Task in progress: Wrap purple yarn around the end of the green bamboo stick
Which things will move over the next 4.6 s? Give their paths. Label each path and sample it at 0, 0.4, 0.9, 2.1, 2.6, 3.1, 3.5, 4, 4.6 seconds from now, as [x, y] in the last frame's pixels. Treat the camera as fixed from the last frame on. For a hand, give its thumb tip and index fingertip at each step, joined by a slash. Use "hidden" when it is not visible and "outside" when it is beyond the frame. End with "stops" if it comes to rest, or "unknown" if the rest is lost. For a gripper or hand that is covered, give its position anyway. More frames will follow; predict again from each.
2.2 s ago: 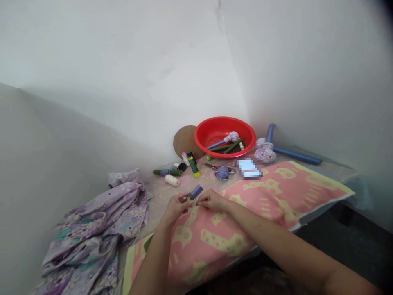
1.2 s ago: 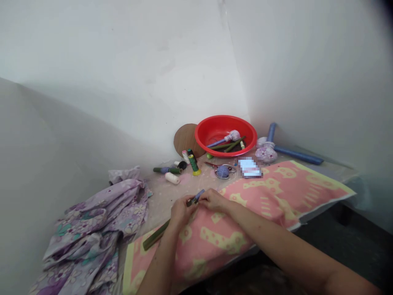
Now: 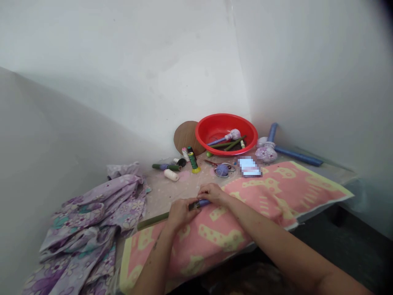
green bamboo stick with purple yarn end: [192, 206] [193, 208] [190, 198] [188, 195] [189, 200] [191, 203] [193, 206] [194, 209] [190, 195]
left hand: [199, 210]/[201, 200] [201, 214]/[201, 201] [198, 201]/[197, 192] [195, 199]/[194, 189] [195, 203]/[196, 196] [198, 207]/[200, 199] [198, 212]/[201, 202] [197, 213]/[200, 202] [198, 202]/[196, 191]

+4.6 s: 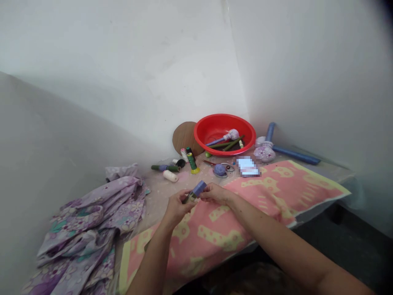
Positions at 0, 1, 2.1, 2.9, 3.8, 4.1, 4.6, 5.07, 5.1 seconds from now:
green bamboo stick with purple yarn end: [189, 196] [190, 195] [192, 203] [192, 206] [189, 196] [189, 196] [190, 198] [190, 201] [190, 201]
left hand: [197, 202]/[195, 192] [196, 199]/[195, 192] [195, 205]/[197, 201] [198, 212]/[201, 203] [196, 203]/[196, 193] [196, 203]/[196, 193] [196, 202]/[195, 196] [194, 204]/[194, 200] [194, 204]/[194, 200]

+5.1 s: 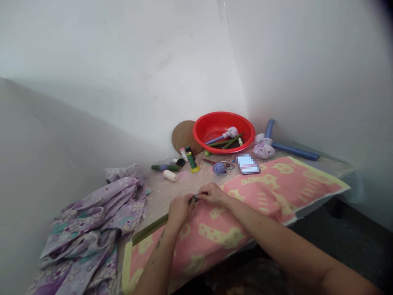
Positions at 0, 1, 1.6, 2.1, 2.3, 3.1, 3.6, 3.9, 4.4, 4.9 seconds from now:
green bamboo stick with purple yarn end: [190, 200] [192, 201] [189, 193] [190, 194] [190, 193] [192, 199] [195, 202] [195, 205] [196, 207] [193, 195]
left hand: [194, 202]/[195, 199] [200, 206]/[201, 197] [196, 198]/[193, 189] [197, 198]/[195, 190] [197, 198]/[194, 190] [199, 200]/[198, 197] [201, 204]/[203, 198] [201, 207]/[204, 200] [201, 210]/[203, 199] [200, 199]/[199, 190]
right hand: [199, 197]/[198, 198] [203, 194]/[204, 197] [198, 196]/[200, 201] [198, 197]/[200, 201] [199, 196]/[200, 200] [201, 193]/[199, 194] [199, 194]/[200, 194] [200, 197]/[200, 197] [205, 198]/[204, 199] [203, 193]/[205, 195]

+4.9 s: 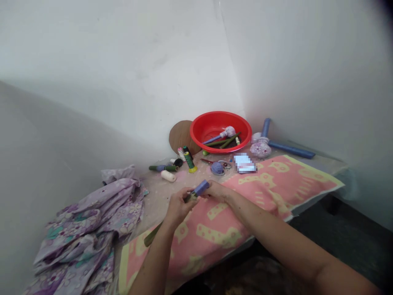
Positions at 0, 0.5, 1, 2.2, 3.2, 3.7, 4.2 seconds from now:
left hand: [197, 200]/[196, 191] [194, 199]/[192, 190] [194, 199]/[193, 192] [195, 205]/[195, 200] [198, 208]/[198, 196] [195, 199]/[192, 189] [194, 198]/[192, 188]
right hand: [200, 194]/[203, 195] [196, 197]/[199, 201] [197, 198]/[197, 202] [196, 196]/[195, 197] [201, 195]/[200, 197] [196, 196]/[198, 198] [197, 197]/[196, 201]

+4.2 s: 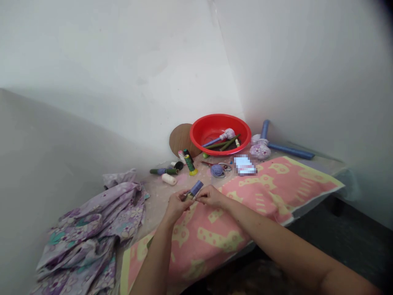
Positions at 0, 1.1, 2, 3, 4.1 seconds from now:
green bamboo stick with purple yarn end: [188, 196] [190, 201] [194, 212] [190, 195] [190, 201]
left hand: [195, 201]/[192, 191] [195, 202]/[195, 197] [199, 216]/[202, 211] [196, 200]/[193, 191] [195, 202]/[194, 199]

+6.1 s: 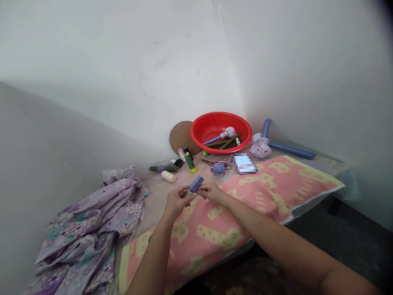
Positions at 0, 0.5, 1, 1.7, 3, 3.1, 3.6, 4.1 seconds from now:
green bamboo stick with purple yarn end: [187, 193] [187, 192] [188, 195] [191, 201] [191, 203] [190, 201] [187, 195] [187, 194]
left hand: [196, 196]/[192, 188] [195, 196]/[192, 188] [194, 197]/[193, 191] [196, 201]/[194, 198] [200, 208]/[199, 197] [200, 206]/[198, 196] [196, 200]/[193, 190] [194, 199]/[194, 188]
right hand: [196, 192]/[196, 195] [197, 194]/[194, 196] [199, 195]/[196, 198] [198, 197]/[197, 198] [203, 198]/[204, 199] [203, 199]/[204, 198] [199, 195]/[195, 194] [197, 198]/[195, 198]

